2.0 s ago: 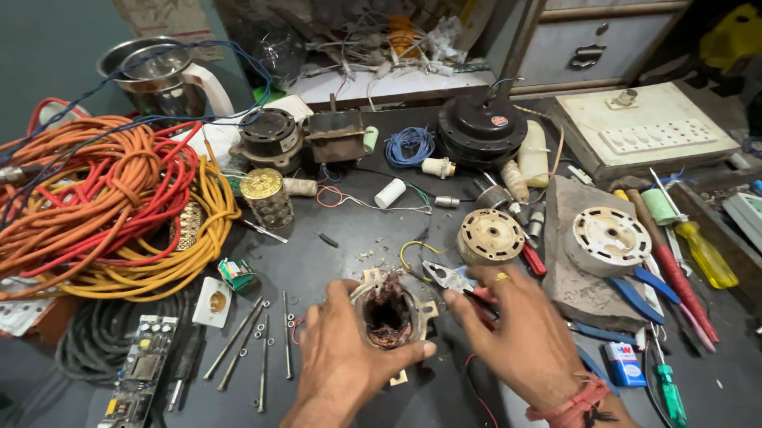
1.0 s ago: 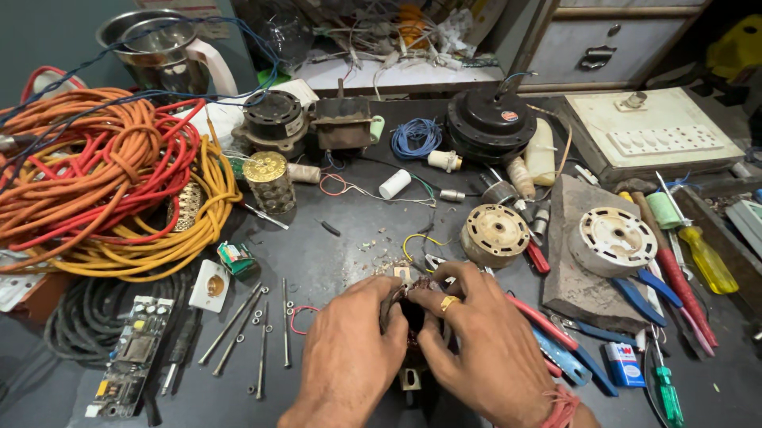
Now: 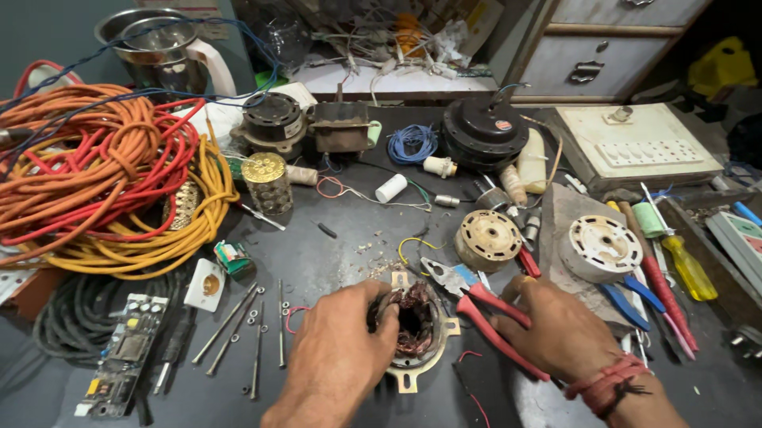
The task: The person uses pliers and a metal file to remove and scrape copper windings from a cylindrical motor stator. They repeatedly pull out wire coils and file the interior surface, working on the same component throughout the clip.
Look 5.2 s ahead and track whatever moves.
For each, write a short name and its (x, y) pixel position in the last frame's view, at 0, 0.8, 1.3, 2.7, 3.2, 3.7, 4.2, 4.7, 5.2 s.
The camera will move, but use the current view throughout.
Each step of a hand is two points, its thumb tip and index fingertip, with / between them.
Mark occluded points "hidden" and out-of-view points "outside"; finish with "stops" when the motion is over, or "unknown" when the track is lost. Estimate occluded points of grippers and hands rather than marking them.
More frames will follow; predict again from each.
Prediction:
cylindrical motor stator with copper windings: (408, 323) (410, 324) (384, 321) (385, 314) (392, 307) (384, 301) (382, 295) stops
red-handled pliers: (475, 298) (440, 321) stops
flat blue and dark metal file blade: (467, 276) (493, 340) (503, 323) (467, 329) (437, 329) (437, 338) (422, 334) (412, 320) (439, 303)
left hand: (393, 311)/(381, 290) (453, 387)/(364, 273) (378, 379)/(371, 272) (389, 368)/(379, 273) (393, 354)/(392, 256) (391, 352)/(371, 256) (376, 338)/(376, 300) (375, 329)/(369, 302) (396, 339)/(368, 282)
right hand: (493, 320)/(509, 296) (486, 333)/(509, 328) (491, 319)/(496, 299) (499, 351)/(486, 333) (462, 360)/(442, 327) (468, 375)/(472, 346) (453, 379)/(445, 344) (442, 363)/(438, 337) (452, 337)/(459, 314)

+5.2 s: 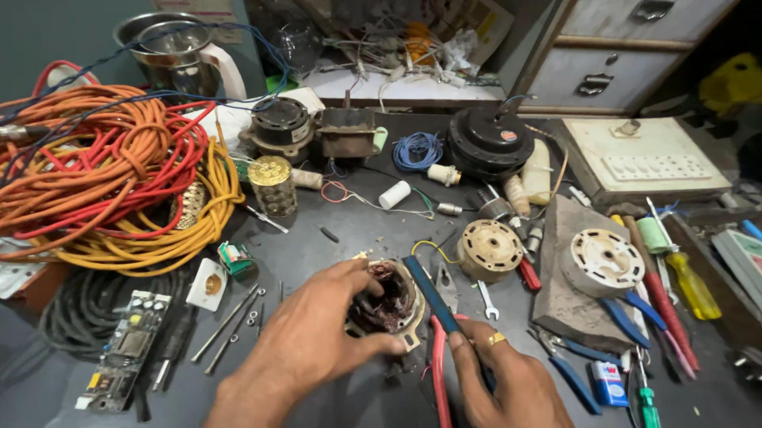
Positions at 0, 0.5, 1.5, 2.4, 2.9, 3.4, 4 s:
cylindrical motor stator with copper windings: (386, 300) (390, 302) (388, 308) (396, 300) (398, 299) stops
flat blue and dark metal file blade: (443, 313) (441, 309) (428, 331) (414, 307) (417, 315) (428, 309) (468, 376)
left hand: (400, 347)/(374, 290) (401, 345)/(381, 303) (411, 350)/(386, 300) (390, 349)/(382, 256) (390, 347)/(382, 258) (379, 350)/(386, 272) (385, 346)/(390, 270)
right hand: (455, 346)/(462, 324) (454, 341)/(458, 320) (443, 374)/(439, 316) (442, 341)/(427, 318) (463, 362)/(450, 344) (458, 328)/(447, 327) (511, 425)/(481, 376)

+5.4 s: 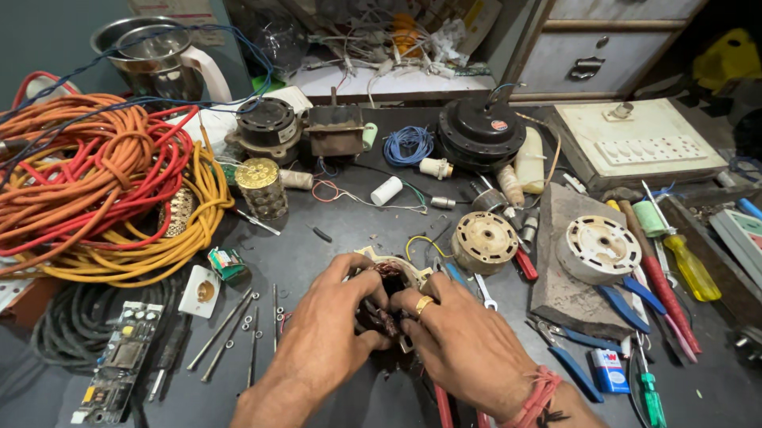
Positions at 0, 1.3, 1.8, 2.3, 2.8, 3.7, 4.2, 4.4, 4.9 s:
cylindrical motor stator with copper windings: (387, 297) (400, 300) (395, 299) (398, 295) (410, 298) (415, 299) (417, 297) (416, 295) (415, 287)
flat blue and dark metal file blade: (460, 279) (487, 320) (451, 311) (417, 310) (431, 332) (443, 345) (444, 337) (437, 325) (423, 300)
left hand: (381, 348)/(376, 299) (395, 342)/(394, 301) (395, 335)/(366, 258) (395, 332)/(380, 264) (390, 336)/(383, 265) (381, 344)/(396, 270) (387, 334)/(399, 265) (383, 339)/(398, 270) (385, 331)/(400, 265)
right hand: (410, 331)/(400, 306) (495, 346)/(509, 325) (480, 353)/(471, 305) (462, 371)/(437, 318) (476, 403)/(452, 343) (457, 382)/(443, 341) (478, 382)/(459, 337) (470, 373)/(448, 317) (441, 345)/(425, 301)

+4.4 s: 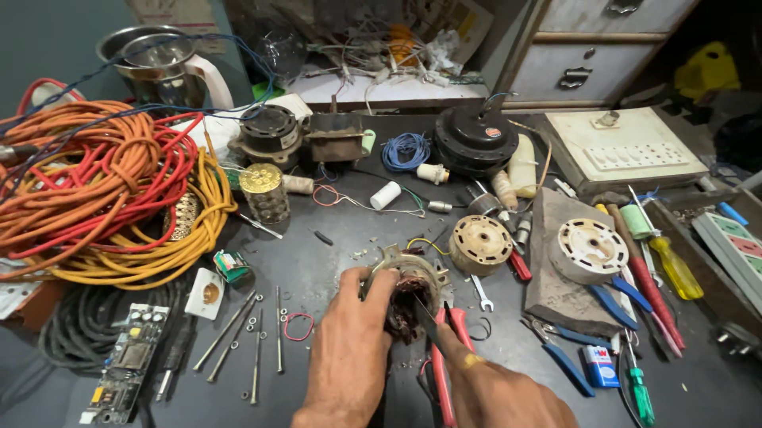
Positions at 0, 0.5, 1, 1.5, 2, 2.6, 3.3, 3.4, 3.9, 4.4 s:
cylindrical motor stator with copper windings: (408, 296) (408, 288) (409, 285) (411, 290) (407, 291) (404, 285) (397, 280) (399, 287) (397, 305) (401, 306)
flat blue and dark metal file blade: (429, 325) (416, 300) (419, 302) (441, 329) (423, 319) (487, 287) (433, 269) stops
left hand: (377, 339)/(392, 271) (379, 331)/(393, 266) (375, 325)/(393, 264) (380, 334)/(393, 269) (379, 327)/(392, 269) (399, 332)/(395, 251) (404, 318)/(403, 287) (405, 328)/(402, 296) (402, 345)/(400, 320) (401, 342)/(396, 315)
right hand: (461, 371)/(440, 317) (433, 344)/(418, 301) (448, 347)/(434, 315) (495, 381)/(473, 344) (466, 375)/(445, 338) (493, 305)/(507, 301) (452, 311)/(451, 264) (448, 319)/(431, 265) (418, 326)/(415, 301) (411, 315)/(415, 296)

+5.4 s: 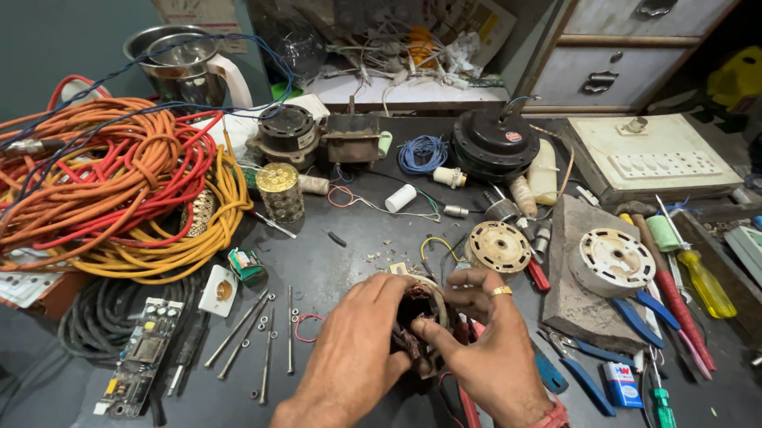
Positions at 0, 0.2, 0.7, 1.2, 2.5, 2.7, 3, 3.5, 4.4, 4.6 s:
cylindrical motor stator with copper windings: (418, 319) (428, 327) (427, 327) (441, 327) (437, 332) (437, 331) (434, 331) (432, 329) (429, 321) (433, 319)
left hand: (402, 358)/(407, 288) (414, 369)/(417, 289) (440, 378)/(405, 285) (460, 382)/(404, 284) (425, 377)/(425, 288) (431, 375)/(423, 289) (439, 375)/(400, 297) (426, 382)/(425, 276) (427, 363)/(415, 291) (427, 361)/(412, 282)
right hand: (417, 323)/(453, 275) (427, 310)/(457, 285) (454, 299)/(451, 281) (456, 314)/(448, 281) (432, 391)/(461, 296) (434, 390)/(449, 305) (446, 389)/(464, 302) (437, 380)/(465, 297) (421, 354)/(443, 270) (427, 351)/(447, 267)

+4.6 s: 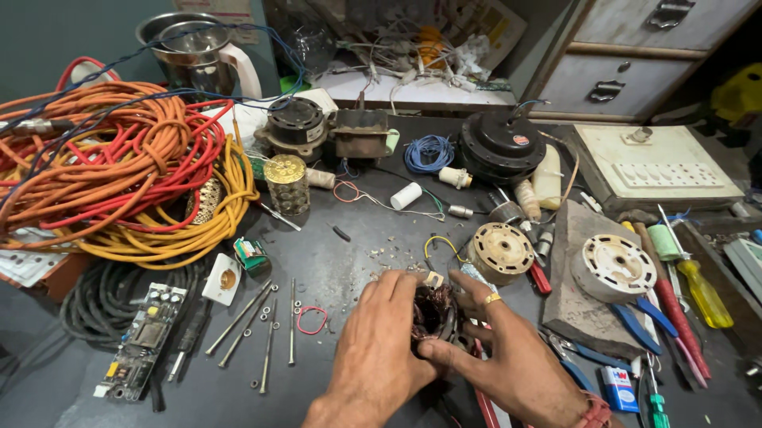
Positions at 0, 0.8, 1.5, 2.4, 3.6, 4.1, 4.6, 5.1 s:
cylindrical motor stator with copper windings: (435, 316) (415, 309) (417, 309) (414, 311) (420, 317) (402, 301) (400, 301) (397, 317)
red-handled pliers: (483, 380) (483, 380) (483, 380) (483, 380) (483, 380) (481, 327) (484, 311) (468, 308)
left hand: (427, 358)/(415, 279) (424, 350)/(381, 268) (411, 358)/(391, 277) (403, 349)/(400, 276) (434, 370)/(376, 254) (389, 347)/(375, 251) (422, 333)/(375, 255) (389, 277)/(360, 280)
right hand: (429, 348)/(450, 266) (421, 343)/(440, 284) (409, 349)/(435, 270) (395, 344)/(424, 273) (465, 301)/(482, 294) (476, 358)/(511, 347) (468, 335)/(494, 313) (454, 341)/(462, 328)

